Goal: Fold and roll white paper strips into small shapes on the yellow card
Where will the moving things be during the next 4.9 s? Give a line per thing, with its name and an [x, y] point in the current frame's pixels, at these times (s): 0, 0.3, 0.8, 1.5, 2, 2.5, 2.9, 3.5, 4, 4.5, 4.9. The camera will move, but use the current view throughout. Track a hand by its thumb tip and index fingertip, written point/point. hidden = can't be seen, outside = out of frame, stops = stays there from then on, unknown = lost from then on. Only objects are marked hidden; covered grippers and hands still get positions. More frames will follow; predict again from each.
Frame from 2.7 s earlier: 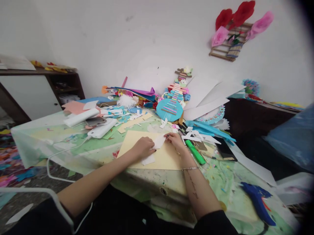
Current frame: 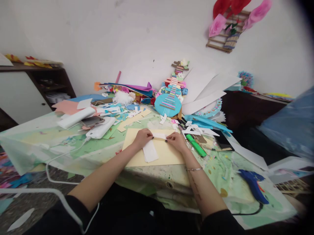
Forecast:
wide flat white paper strip: [150, 151] [150, 151] [150, 151] [150, 151] [150, 151] [150, 151] [149, 157] [147, 160] stops
left hand: [152, 137]/[152, 138] [151, 136]/[152, 137] [151, 136]/[151, 137] [150, 136]/[150, 137] [150, 136]/[150, 136] [152, 136]/[154, 138] [153, 141]/[154, 142] [157, 144]/[158, 139] [155, 142]/[153, 141] [153, 141]/[151, 141] [152, 140]/[150, 140]

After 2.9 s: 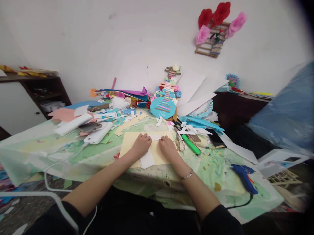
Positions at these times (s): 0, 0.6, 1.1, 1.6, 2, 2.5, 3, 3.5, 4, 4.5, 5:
left hand: [150, 143]/[150, 143] [154, 145]/[154, 141] [152, 143]/[150, 143] [149, 143]/[148, 143] [148, 142]/[147, 142] [149, 139]/[146, 142] [154, 138]/[149, 137] [151, 137]/[147, 137] [147, 137]/[147, 137] [145, 137]/[146, 137] [148, 136]/[145, 136]
right hand: [161, 143]/[160, 144] [161, 144]/[158, 140] [164, 143]/[162, 143] [165, 143]/[162, 143] [164, 142]/[162, 143] [165, 142]/[163, 140] [164, 142]/[163, 142] [161, 138]/[163, 139] [165, 138]/[165, 139] [164, 138]/[166, 137] [163, 131]/[161, 130]

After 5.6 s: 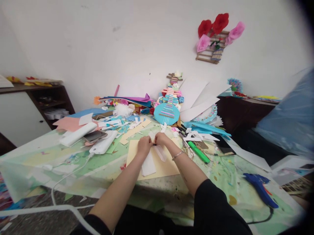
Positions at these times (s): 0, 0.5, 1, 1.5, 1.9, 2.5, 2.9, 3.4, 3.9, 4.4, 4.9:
small folded white paper strip: [160, 151] [160, 152] [162, 143] [164, 143] [164, 144] [165, 145] stops
left hand: [152, 142]/[151, 144] [151, 138]/[150, 142] [157, 140]/[154, 142] [157, 147]/[157, 146] stops
right hand: [154, 142]/[155, 142] [153, 139]/[154, 140] [170, 141]/[168, 140] [173, 147]/[171, 145] [174, 147]/[171, 145] [174, 148]/[172, 147] [173, 147]/[172, 147] [172, 149]/[172, 148] stops

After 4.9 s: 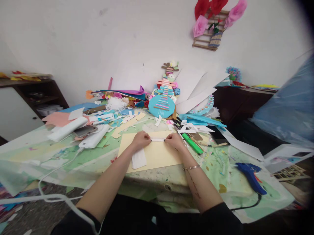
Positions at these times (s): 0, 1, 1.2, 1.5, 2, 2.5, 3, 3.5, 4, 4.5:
wide flat white paper strip: [139, 159] [143, 159] [144, 158] [145, 157] [145, 160] [144, 163] [144, 165] [143, 165] [142, 167] [142, 167]
left hand: [149, 140]/[149, 141] [148, 141]/[148, 139] [147, 141]/[149, 139] [148, 141]/[150, 141] [151, 140]/[154, 142] [154, 145]/[157, 143] [152, 145]/[154, 145] [149, 144]/[152, 146] [149, 145]/[151, 146] [147, 145]/[149, 145]

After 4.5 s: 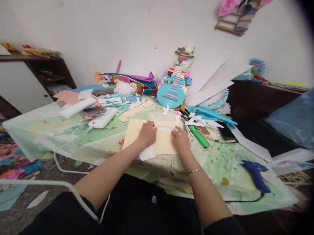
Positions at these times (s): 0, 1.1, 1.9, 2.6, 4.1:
wide flat white paper strip: [147, 152] [145, 153] [140, 148] stops
left hand: [154, 132]/[155, 133] [153, 133]/[157, 131] [157, 131]/[159, 132] [158, 129]/[156, 132] [158, 125]/[158, 126]
right hand: [174, 134]/[172, 134] [175, 134]/[171, 134] [176, 135]/[172, 131] [174, 133]/[172, 133] [174, 128]/[172, 127]

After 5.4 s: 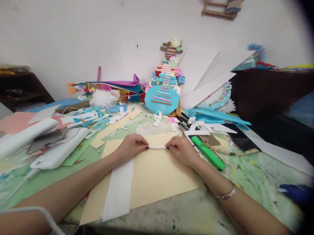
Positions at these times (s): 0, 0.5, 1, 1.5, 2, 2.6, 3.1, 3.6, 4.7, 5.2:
small folded white paper strip: [157, 148] [155, 149] [154, 149] [153, 147] [149, 148] [156, 144] [157, 150] [153, 134] [150, 112] [153, 115]
left hand: [147, 147]/[148, 147] [146, 145]/[149, 147] [147, 145]/[150, 147] [148, 143]/[149, 143] [154, 150]/[154, 149] [149, 143]/[149, 144] [151, 149]/[152, 147] [149, 137]/[147, 138] [151, 114]/[150, 113] [153, 114]/[152, 112]
right hand: [171, 147]/[165, 148] [167, 147]/[162, 151] [164, 149]/[159, 152] [163, 150]/[159, 153] [159, 151]/[157, 154] [166, 147]/[162, 148] [167, 150]/[163, 152] [170, 142]/[166, 140] [170, 107]/[170, 106] [169, 109]/[169, 107]

